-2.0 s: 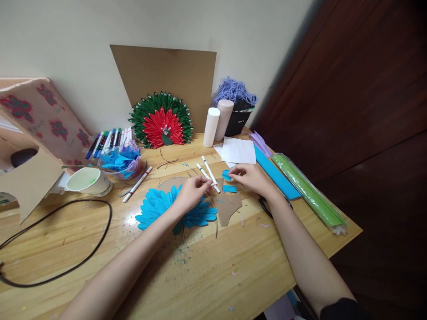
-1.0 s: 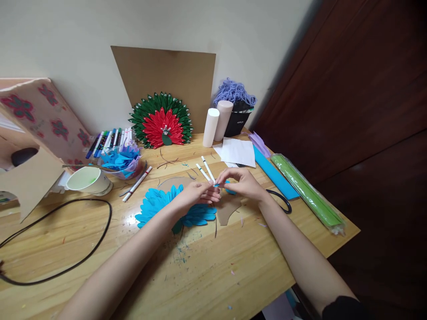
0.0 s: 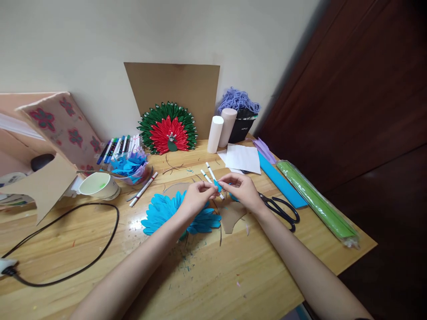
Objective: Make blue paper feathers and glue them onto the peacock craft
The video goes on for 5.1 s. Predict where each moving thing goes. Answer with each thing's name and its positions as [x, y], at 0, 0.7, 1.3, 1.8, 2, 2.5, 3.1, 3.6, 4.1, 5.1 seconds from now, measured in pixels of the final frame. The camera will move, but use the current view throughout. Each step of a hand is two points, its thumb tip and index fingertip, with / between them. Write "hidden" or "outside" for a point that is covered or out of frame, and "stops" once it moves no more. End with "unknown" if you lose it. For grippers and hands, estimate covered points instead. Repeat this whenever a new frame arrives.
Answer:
right hand: [219, 184]/[219, 183] [220, 189]/[216, 185] [222, 189]/[217, 187] [219, 188]/[219, 188] [221, 187]/[220, 188] [220, 188]/[219, 188] [221, 189]/[220, 187] [219, 187]/[222, 184] [223, 193]/[218, 192] [222, 188]/[217, 187]

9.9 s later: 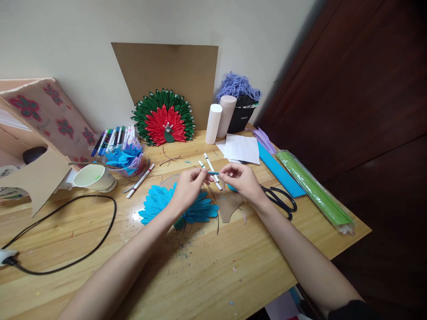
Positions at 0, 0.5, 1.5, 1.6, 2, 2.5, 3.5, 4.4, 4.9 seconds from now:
left hand: [210, 169]/[216, 180] [217, 175]/[215, 181] [216, 174]/[217, 177] [217, 174]/[218, 177] [217, 175]/[218, 176] [218, 177]/[222, 176] [211, 182]/[212, 184] stops
right hand: [219, 175]/[220, 175] [218, 179]/[215, 178] [219, 179]/[219, 178] [219, 178]/[219, 178] [219, 175]/[222, 174] [219, 175]/[223, 173] [235, 160]/[235, 158] [213, 182]/[214, 179] [215, 179]/[212, 174]

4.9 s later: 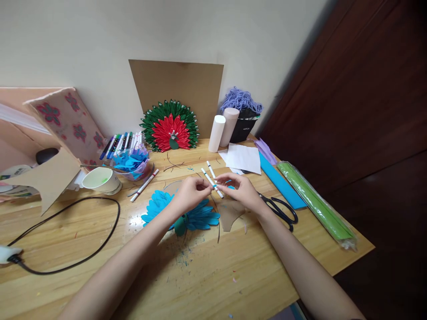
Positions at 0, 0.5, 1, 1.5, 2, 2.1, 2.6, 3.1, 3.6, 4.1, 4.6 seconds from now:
small blue paper feather: [214, 187] [212, 182] [214, 185] [214, 187] [215, 188] [215, 188] [215, 188] [215, 188] [215, 188] [213, 186] [163, 200]
left hand: [215, 188]/[214, 192] [215, 183]/[213, 186] [214, 184]/[211, 190] [217, 186]/[211, 191] [216, 187]/[211, 192] [216, 187]/[211, 192] [213, 186]/[211, 192] [211, 185]/[212, 191] [212, 185]/[212, 192] [214, 179]/[213, 194] [161, 200]/[160, 208]
right hand: [217, 186]/[215, 182] [216, 185]/[216, 183] [216, 184]/[216, 186] [215, 185]/[216, 188] [217, 184]/[217, 187] [216, 185]/[216, 187] [217, 186]/[216, 188] [217, 184]/[217, 187] [218, 184]/[217, 188] [222, 190]/[217, 188] [215, 191]/[212, 191]

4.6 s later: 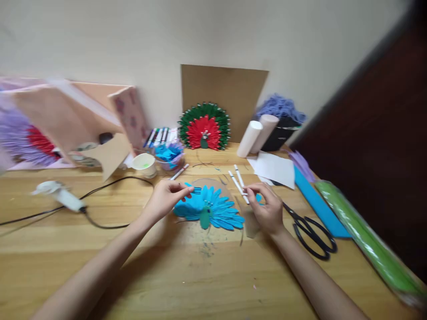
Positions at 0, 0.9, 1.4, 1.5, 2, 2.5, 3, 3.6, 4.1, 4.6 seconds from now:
small blue paper feather: [196, 189] [31, 235] [24, 238] [24, 239] [26, 237] [22, 239] [26, 237] [61, 235] [66, 237] [69, 235]
white hot glue gun: [59, 193] [24, 207] [10, 234] [14, 233] [19, 233] [28, 229] [45, 205] stops
left hand: [195, 189]/[192, 197] [23, 236]/[31, 239] [16, 238]/[25, 243] [16, 238]/[25, 242] [18, 237]/[26, 242] [16, 238]/[26, 242] [16, 237]/[26, 241] [57, 232]/[58, 238] [64, 233]/[66, 238] [64, 233]/[69, 237]
right hand: [247, 192]/[243, 191] [59, 211]/[67, 211] [60, 233]/[62, 236] [60, 233]/[64, 237] [59, 235]/[66, 240] [60, 233]/[67, 239] [62, 214]/[67, 216] [82, 227]/[76, 226] [78, 232]/[73, 234] [81, 230]/[78, 233]

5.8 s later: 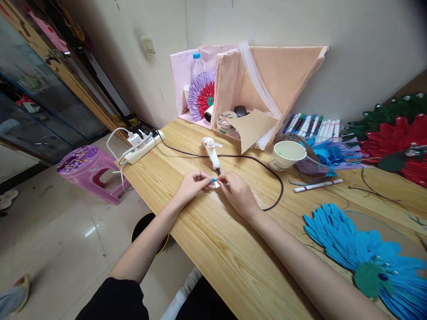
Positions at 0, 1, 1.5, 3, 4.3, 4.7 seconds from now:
small blue paper feather: [214, 180] [215, 178] [214, 178] [200, 169] [195, 168] [195, 167]
white hot glue gun: [211, 148] [211, 148] [211, 148] [210, 148] [220, 172] [220, 172]
left hand: [216, 178]/[212, 182] [214, 178]/[212, 180] [209, 170]/[210, 185] [199, 167]/[197, 167] [194, 168]/[193, 166] [193, 167]/[192, 165]
right hand: [220, 181]/[217, 183] [221, 179]/[218, 180] [223, 179]/[220, 179] [210, 160]/[212, 160] [221, 182]/[218, 181] [222, 184]/[220, 187]

